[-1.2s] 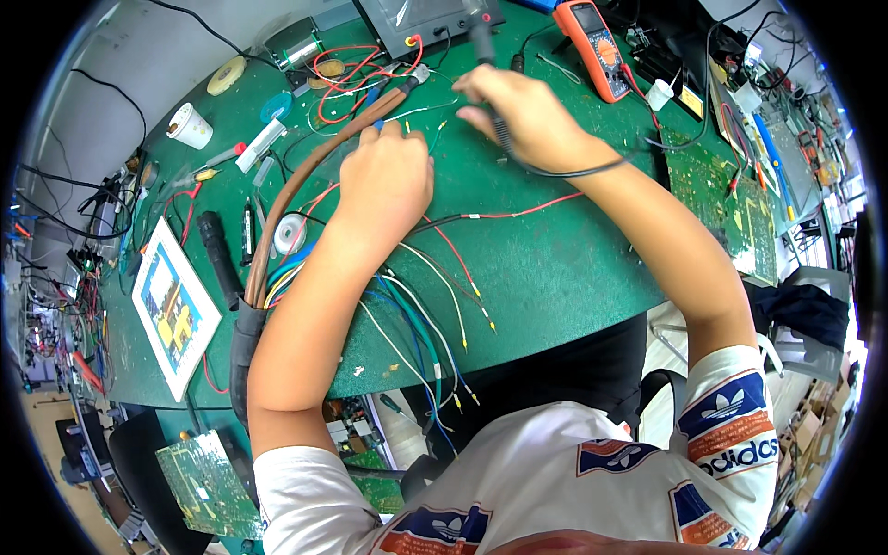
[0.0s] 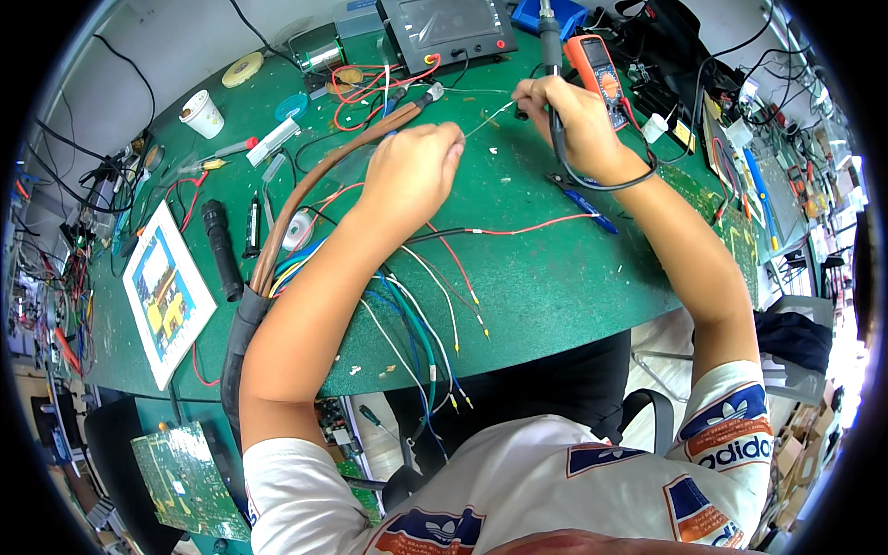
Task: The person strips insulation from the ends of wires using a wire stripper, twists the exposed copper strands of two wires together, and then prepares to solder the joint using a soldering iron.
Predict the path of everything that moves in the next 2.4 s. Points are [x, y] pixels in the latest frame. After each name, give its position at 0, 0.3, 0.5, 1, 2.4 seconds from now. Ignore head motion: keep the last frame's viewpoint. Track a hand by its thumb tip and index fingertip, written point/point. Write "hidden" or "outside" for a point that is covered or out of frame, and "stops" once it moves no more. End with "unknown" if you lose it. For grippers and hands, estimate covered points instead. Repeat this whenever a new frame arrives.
black-handled soldering iron: [551, 50] [581, 67] [574, 99] [560, 160] [579, 189]
thin green wire: [483, 125] [491, 107] [484, 125] [464, 179] [522, 181]
thin silver solder wire: [479, 92] [496, 65] [490, 75] [467, 119] [374, 115]
left hand: [457, 151]/[451, 145] [472, 138]/[464, 139] [456, 93]/[475, 97] [394, 57]/[425, 44] [499, 188]/[494, 178]
right hand: [534, 111]/[534, 98] [557, 65]/[564, 62] [548, 80]/[567, 72] [511, 153]/[539, 143] [549, 181]/[569, 187]

